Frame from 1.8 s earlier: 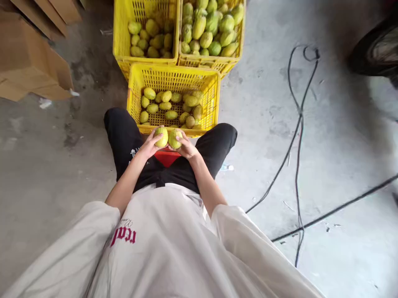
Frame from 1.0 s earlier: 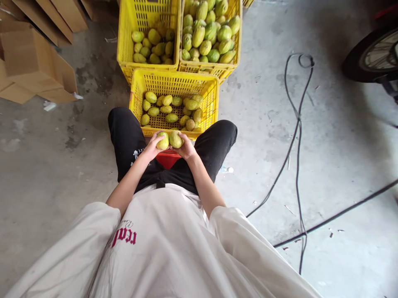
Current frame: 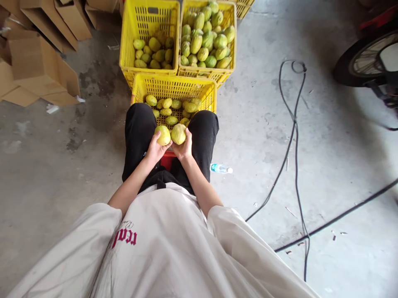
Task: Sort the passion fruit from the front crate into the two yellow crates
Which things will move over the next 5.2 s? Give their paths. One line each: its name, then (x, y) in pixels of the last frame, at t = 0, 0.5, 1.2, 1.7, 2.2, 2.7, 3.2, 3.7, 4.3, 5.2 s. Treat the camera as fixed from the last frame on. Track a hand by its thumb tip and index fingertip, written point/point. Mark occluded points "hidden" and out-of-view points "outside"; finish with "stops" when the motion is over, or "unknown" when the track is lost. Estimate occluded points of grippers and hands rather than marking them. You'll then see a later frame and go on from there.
smooth yellow passion fruit: (162, 136) (156, 135) (156, 136) (156, 137) (157, 138) (162, 139) (162, 141) (159, 139) (163, 142) (159, 143)
left hand: (161, 129)/(162, 129) (153, 129)/(159, 128) (149, 132)/(155, 120) (153, 131)/(155, 129) (150, 131)/(156, 124) (159, 134)/(160, 127) (157, 135)/(163, 130) (160, 135)/(158, 129) (163, 136)/(162, 134) (161, 136)/(159, 135)
right hand: (184, 125)/(175, 127) (181, 130)/(174, 119) (186, 128)/(179, 120) (177, 127)/(169, 125) (184, 134)/(178, 124) (181, 134)/(175, 128) (179, 137)/(173, 129) (181, 135)/(174, 129) (180, 134)/(177, 131) (176, 134)/(173, 132)

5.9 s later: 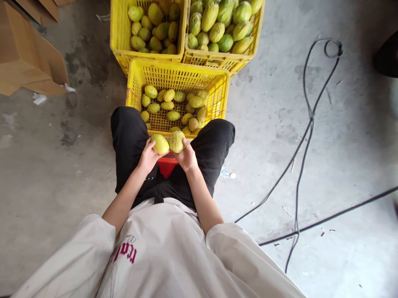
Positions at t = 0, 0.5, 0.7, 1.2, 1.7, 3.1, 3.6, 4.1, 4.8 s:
smooth yellow passion fruit: (160, 145) (159, 147) (159, 145) (156, 145) (157, 144) (160, 149) hidden hidden (192, 54)
yellow-green passion fruit: (177, 142) (175, 146) (176, 145) (173, 145) (175, 146) (153, 4) hidden hidden hidden
right hand: (181, 138)/(178, 133) (176, 141)/(175, 137) (182, 139)/(177, 134) (178, 141)/(173, 137) (178, 141)/(177, 137) (167, 32)/(169, 28) (167, 129)/(169, 130) (167, 139)/(166, 129) (166, 143)/(167, 129)

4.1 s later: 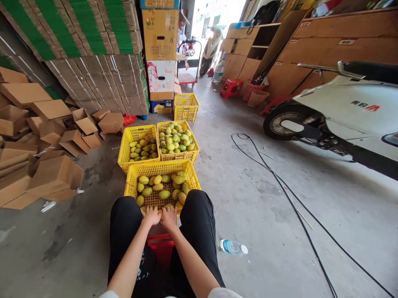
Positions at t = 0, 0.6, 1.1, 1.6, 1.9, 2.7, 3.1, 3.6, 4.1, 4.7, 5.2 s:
wrinkled yellow-green passion fruit: (177, 195) (177, 195) (177, 195) (177, 195) (177, 195) (177, 195) (177, 195) (177, 195) (177, 195) (168, 192) (159, 189)
pale wrinkled passion fruit: (183, 198) (183, 198) (183, 198) (183, 198) (183, 198) (183, 198) (183, 198) hidden hidden hidden (173, 189)
right hand: (162, 218)/(160, 208) (162, 223)/(161, 208) (164, 224)/(162, 209) (170, 185)/(169, 184) (169, 163)/(172, 156) (172, 168)/(173, 161) (180, 205)/(178, 203) (180, 200)/(179, 196) (181, 206)/(179, 194) (182, 206)/(177, 195) (166, 188)/(170, 188)

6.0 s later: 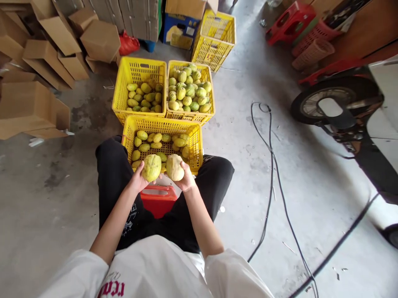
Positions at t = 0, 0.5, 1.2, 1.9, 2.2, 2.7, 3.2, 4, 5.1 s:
pale wrinkled passion fruit: (175, 167) (169, 162) (171, 166) (168, 164) (170, 163) (170, 166) (169, 162) stops
left hand: (148, 160)/(159, 161) (141, 156)/(155, 154) (150, 160)/(157, 154) (158, 169)/(155, 157) (150, 164)/(151, 159) (152, 164)/(153, 159) (154, 165)/(151, 154) (149, 164)/(151, 154) (147, 164)/(153, 154)
right hand: (178, 159)/(167, 159) (175, 157)/(163, 157) (173, 159)/(168, 154) (167, 169)/(165, 153) (174, 163)/(174, 152) (169, 166)/(170, 157) (172, 166)/(170, 151) (175, 156)/(168, 152) (174, 163)/(167, 154)

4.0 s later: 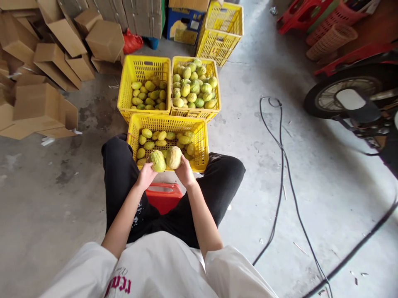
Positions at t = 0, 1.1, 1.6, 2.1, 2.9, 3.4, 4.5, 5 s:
left hand: (154, 161)/(155, 151) (151, 161)/(157, 151) (163, 166)/(159, 153) (157, 160)/(154, 150) (162, 164)/(156, 152) (157, 161)/(155, 150) stops
right hand: (180, 153)/(173, 149) (178, 160)/(171, 151) (172, 167)/(174, 152) (177, 161)/(172, 150) (170, 165)/(169, 154) (173, 168)/(174, 154) (175, 163)/(172, 155) (177, 158)/(175, 153)

